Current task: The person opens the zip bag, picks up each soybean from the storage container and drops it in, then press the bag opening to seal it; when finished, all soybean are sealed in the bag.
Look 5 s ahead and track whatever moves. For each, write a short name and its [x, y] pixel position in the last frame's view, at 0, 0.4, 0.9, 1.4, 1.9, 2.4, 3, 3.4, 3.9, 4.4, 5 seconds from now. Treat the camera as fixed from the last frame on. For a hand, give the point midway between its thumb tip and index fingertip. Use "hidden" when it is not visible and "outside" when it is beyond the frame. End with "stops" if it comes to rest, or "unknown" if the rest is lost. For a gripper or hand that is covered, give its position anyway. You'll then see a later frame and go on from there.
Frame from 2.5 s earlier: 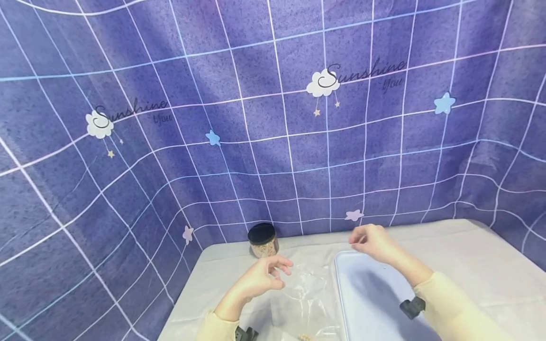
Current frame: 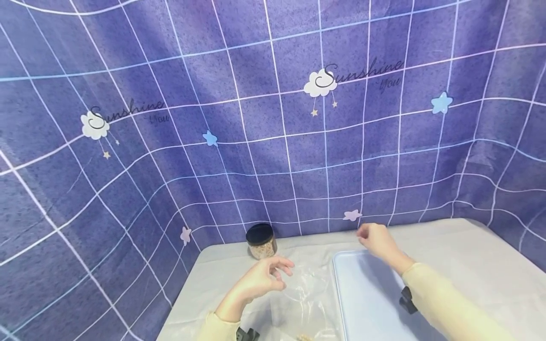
soybean: hidden hidden [377, 258] [345, 246] [304, 273] hidden hidden hidden hidden hidden hidden
soybean: hidden hidden hidden hidden [374, 254] [373, 255] [372, 255] [372, 255] [341, 246] [307, 268] hidden
right hand: [352, 238] [372, 251] [373, 253] [340, 247] [301, 274] [326, 240] [366, 252] [369, 253] [338, 247] [303, 270] [348, 242]

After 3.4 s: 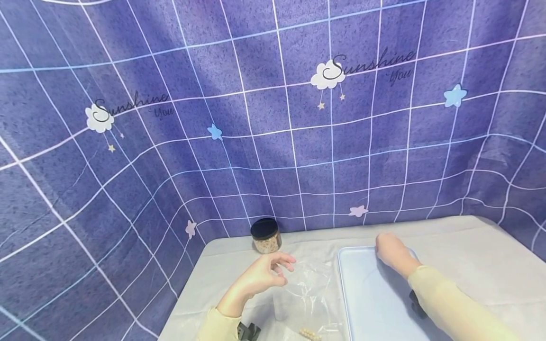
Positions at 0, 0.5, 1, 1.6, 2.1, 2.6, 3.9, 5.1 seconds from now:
soybean: [378, 252] [347, 243] [312, 265] hidden hidden hidden hidden hidden
soybean: [397, 253] [397, 253] [397, 253] hidden hidden [392, 249] [308, 267] hidden
soybean: [402, 258] [402, 258] [402, 258] [402, 258] [402, 258] [402, 258] [402, 258] [389, 250]
right hand: [374, 250] [343, 244] [308, 266] [354, 238] [390, 246] [389, 244] [306, 266] [385, 248]

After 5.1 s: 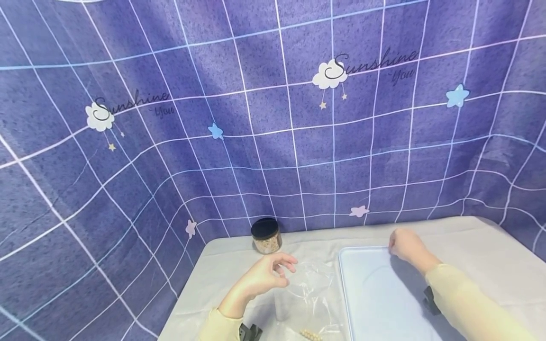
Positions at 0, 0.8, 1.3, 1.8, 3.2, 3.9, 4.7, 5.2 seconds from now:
soybean: [391, 251] [309, 275] hidden hidden hidden hidden hidden hidden
soybean: [403, 254] [403, 254] [401, 253] [400, 253] [311, 272] hidden hidden hidden
soybean: [417, 275] [417, 275] [417, 275] [417, 275] [417, 275] [413, 272] [409, 269] [369, 256]
right hand: [387, 248] [307, 275] [340, 241] [394, 253] [308, 271] [378, 252] [411, 271] [365, 261]

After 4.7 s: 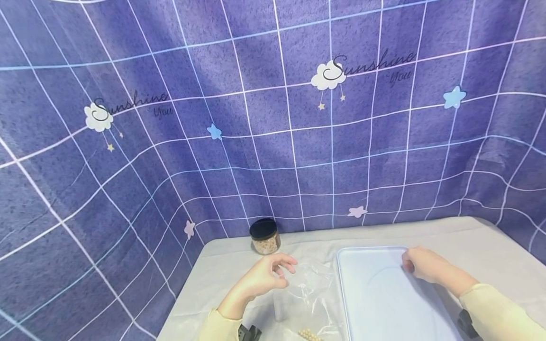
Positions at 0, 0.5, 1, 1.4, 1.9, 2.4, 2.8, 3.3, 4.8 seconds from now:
soybean: [407, 269] [367, 256] [308, 271] hidden hidden hidden hidden hidden hidden
left hand: [286, 275] [286, 274] [285, 273] [284, 274] [285, 271] [284, 269] [278, 262] [281, 256] [303, 265]
right hand: [409, 271] [363, 261] [305, 270] [318, 259] [322, 273] [327, 265] [331, 262] [326, 259] [313, 263]

